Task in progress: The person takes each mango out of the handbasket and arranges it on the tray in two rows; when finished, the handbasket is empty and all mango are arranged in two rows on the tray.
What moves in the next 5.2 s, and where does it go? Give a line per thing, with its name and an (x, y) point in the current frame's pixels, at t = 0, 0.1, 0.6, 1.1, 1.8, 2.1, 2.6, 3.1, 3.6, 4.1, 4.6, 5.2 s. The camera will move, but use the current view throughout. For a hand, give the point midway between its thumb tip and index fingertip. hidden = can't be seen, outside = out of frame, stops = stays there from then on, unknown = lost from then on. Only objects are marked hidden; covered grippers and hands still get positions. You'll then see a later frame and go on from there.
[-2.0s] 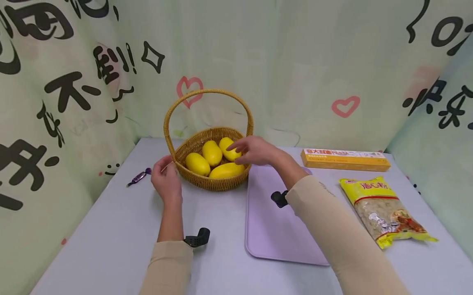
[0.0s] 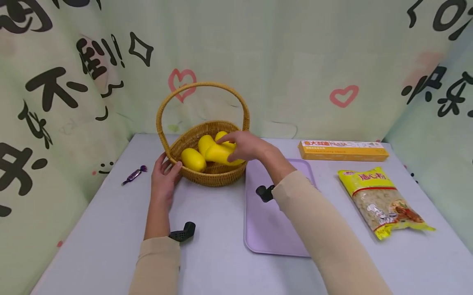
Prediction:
yellow mango: (223, 155) (225, 152) (239, 145) (265, 146) (265, 165) (265, 172) stops
right hand: (229, 152) (231, 149) (245, 142) (270, 140) (269, 156) (267, 162) (266, 164) (266, 162) (259, 148) (238, 140) (228, 137) (229, 143)

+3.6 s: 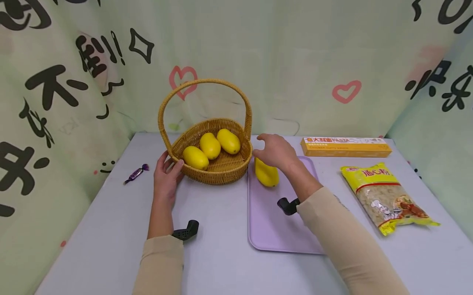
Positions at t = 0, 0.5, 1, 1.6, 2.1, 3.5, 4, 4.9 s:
yellow mango: (228, 141) (228, 141) (228, 141) (227, 144) (226, 144) (234, 139) (249, 139) (289, 146)
right hand: (261, 146) (241, 137) (230, 135) (231, 141) (228, 143) (236, 143) (252, 145) (289, 151)

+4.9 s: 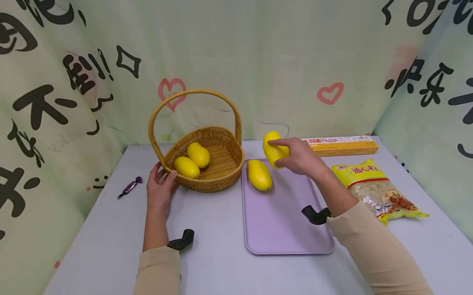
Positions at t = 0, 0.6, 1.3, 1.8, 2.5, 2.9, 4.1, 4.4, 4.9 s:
yellow mango: (276, 149) (286, 164) (287, 173) stops
right hand: (278, 153) (287, 166) (289, 174) (289, 169) (261, 153) (246, 151) (200, 151) (195, 155) (193, 163)

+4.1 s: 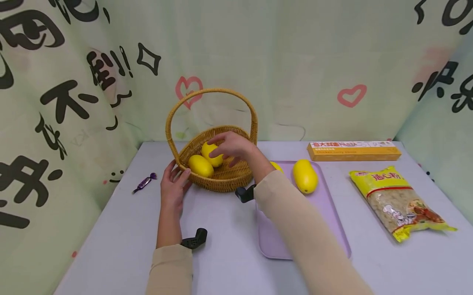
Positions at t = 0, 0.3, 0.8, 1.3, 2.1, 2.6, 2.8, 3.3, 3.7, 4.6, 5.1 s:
yellow mango: (200, 166) (200, 166) (201, 166) (201, 166) (204, 159) (209, 152) (217, 152) (236, 163) (252, 164) (273, 204) (279, 217)
right hand: (215, 150) (210, 154) (208, 162) (208, 163) (211, 154) (218, 149) (226, 148) (248, 159) (266, 162) (286, 199) (288, 212)

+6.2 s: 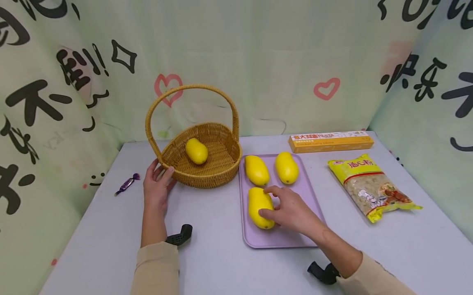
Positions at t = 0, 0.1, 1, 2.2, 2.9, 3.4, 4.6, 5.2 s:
yellow mango: (196, 151) (196, 151) (196, 151) (196, 151) (196, 151) (195, 146) (206, 139) (229, 142)
right hand: (267, 200) (268, 196) (237, 149) (206, 134) (203, 143) (201, 140) (211, 131) (235, 134)

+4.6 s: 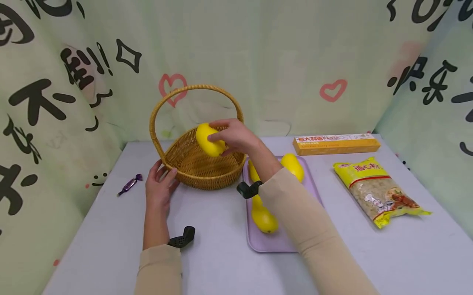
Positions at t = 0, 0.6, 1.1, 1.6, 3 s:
yellow mango: (211, 140) (234, 144) (251, 148) (271, 157) (302, 209)
right hand: (215, 132) (240, 135) (257, 139) (276, 148) (307, 199)

